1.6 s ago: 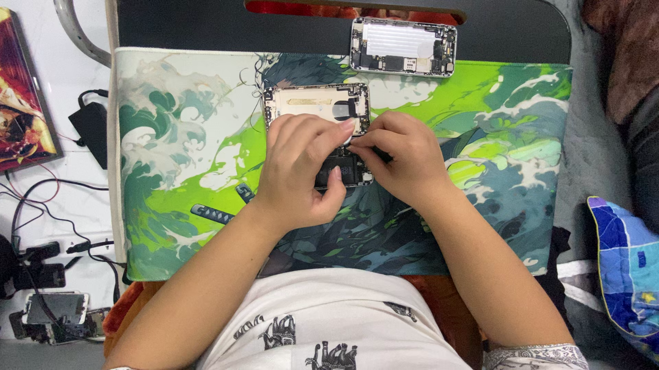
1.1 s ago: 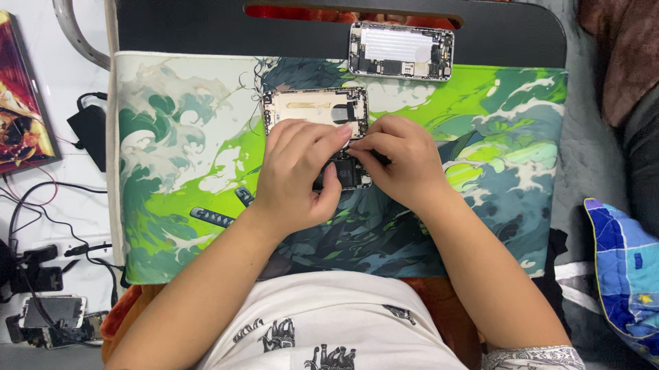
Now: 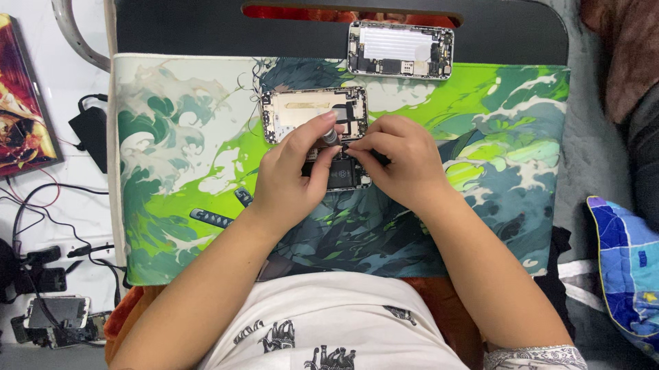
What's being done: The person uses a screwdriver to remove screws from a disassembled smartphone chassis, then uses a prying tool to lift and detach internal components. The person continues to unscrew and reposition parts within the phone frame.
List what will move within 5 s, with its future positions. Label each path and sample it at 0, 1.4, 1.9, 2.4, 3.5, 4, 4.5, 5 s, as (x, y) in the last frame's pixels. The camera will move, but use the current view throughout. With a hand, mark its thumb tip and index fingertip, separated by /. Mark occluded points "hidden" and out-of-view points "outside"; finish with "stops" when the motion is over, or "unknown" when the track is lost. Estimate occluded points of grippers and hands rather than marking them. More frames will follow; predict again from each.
small silver precision screwdriver: (332, 138) (329, 135) (331, 137) (331, 136) (329, 133) (322, 126) stops
left hand: (336, 148)/(329, 116) (335, 145)/(326, 112) (335, 147)/(328, 114) (336, 147)/(327, 113) (324, 155)/(326, 114) (318, 155)/(314, 101) (321, 157)/(325, 100) (322, 156)/(318, 102)

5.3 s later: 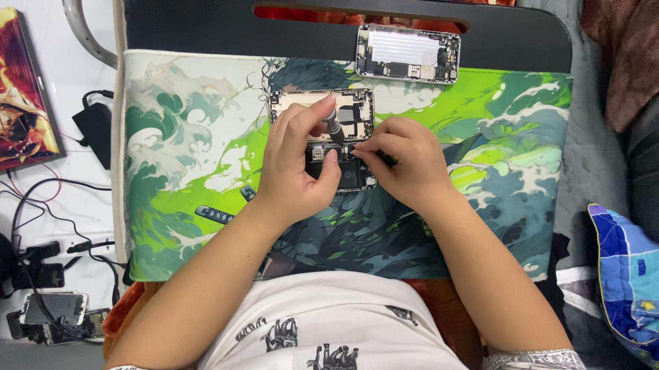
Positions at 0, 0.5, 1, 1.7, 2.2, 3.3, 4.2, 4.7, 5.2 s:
left hand: (329, 155)/(331, 99) (345, 155)/(362, 131) (351, 153)/(365, 129) (343, 146)/(338, 118) (342, 145)/(332, 108) (340, 144)/(331, 108) (338, 144)/(327, 107) (336, 147)/(316, 109) (339, 145)/(321, 104)
right hand: (358, 155)/(365, 150) (362, 155)/(368, 149) (361, 156)/(368, 150) (358, 155)/(369, 151) (357, 156)/(366, 150) (402, 333)/(410, 325) (427, 331)/(419, 323) (366, 163)/(369, 153) (364, 158)/(369, 151)

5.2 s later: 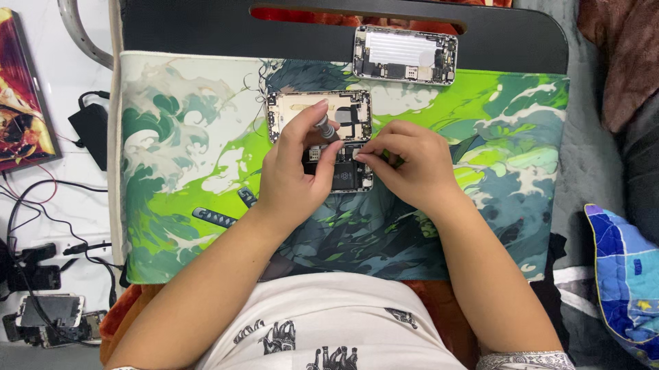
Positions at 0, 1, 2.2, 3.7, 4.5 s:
small silver precision screwdriver: (326, 129) (325, 124) (313, 114) (334, 134) (348, 144)
left hand: (338, 147)/(321, 106) (336, 140)/(322, 101) (327, 133)/(300, 85) (333, 148)/(333, 108) (342, 151)/(352, 128)

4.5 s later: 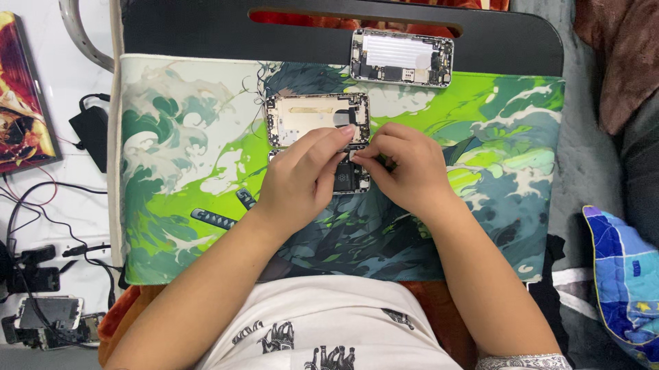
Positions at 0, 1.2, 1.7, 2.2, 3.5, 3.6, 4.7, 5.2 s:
small silver precision screwdriver: (345, 147) hidden hidden (328, 134) stops
left hand: (340, 154)/(349, 131) (339, 152)/(351, 124) (337, 150)/(345, 124) (332, 149)/(324, 110) stops

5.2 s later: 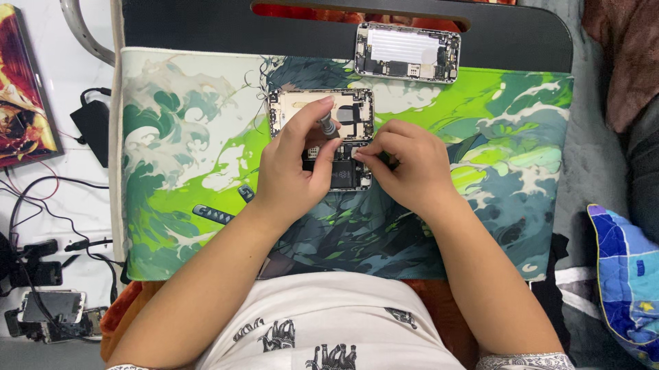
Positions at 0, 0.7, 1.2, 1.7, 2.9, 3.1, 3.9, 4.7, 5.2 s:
small silver precision screwdriver: (328, 125) (329, 126) (328, 125) (327, 125) (328, 125) (328, 125) (328, 125) (328, 131) (336, 138)
left hand: (337, 142)/(326, 100) (337, 142)/(327, 100) (337, 142)/(326, 100) (336, 141)/(325, 101) (336, 141)/(325, 99) (338, 141)/(325, 99) (337, 141)/(325, 100) (342, 148)/(324, 106) (348, 154)/(330, 115)

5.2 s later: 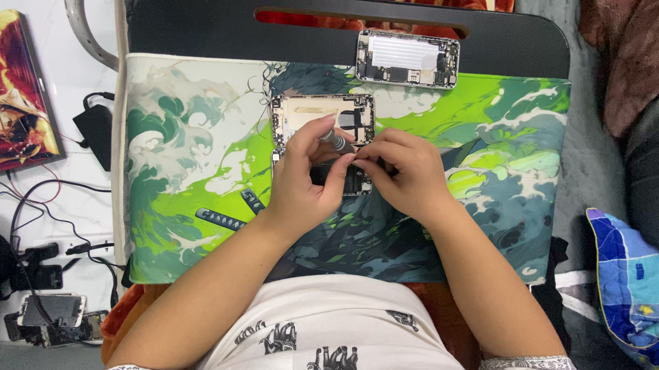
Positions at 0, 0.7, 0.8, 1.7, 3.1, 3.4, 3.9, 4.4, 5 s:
small silver precision screwdriver: (337, 142) (340, 147) (340, 143) hidden (335, 139) (359, 148) (370, 153) hidden hidden
left hand: (349, 157)/(330, 119) (349, 162)/(337, 126) (348, 159)/(339, 122) (341, 194)/(366, 158) (348, 156)/(328, 115) (365, 164)/(358, 125) (371, 163)/(380, 132) (350, 192)/(394, 164) (373, 175)/(396, 157)
right hand: (359, 165)/(362, 156) (377, 150)/(384, 143) (380, 148)/(382, 140) (373, 162)/(378, 152) (374, 151)/(377, 144) (384, 147)/(389, 141) (380, 156)/(385, 146) (384, 156)/(384, 146) (385, 157)/(389, 148)

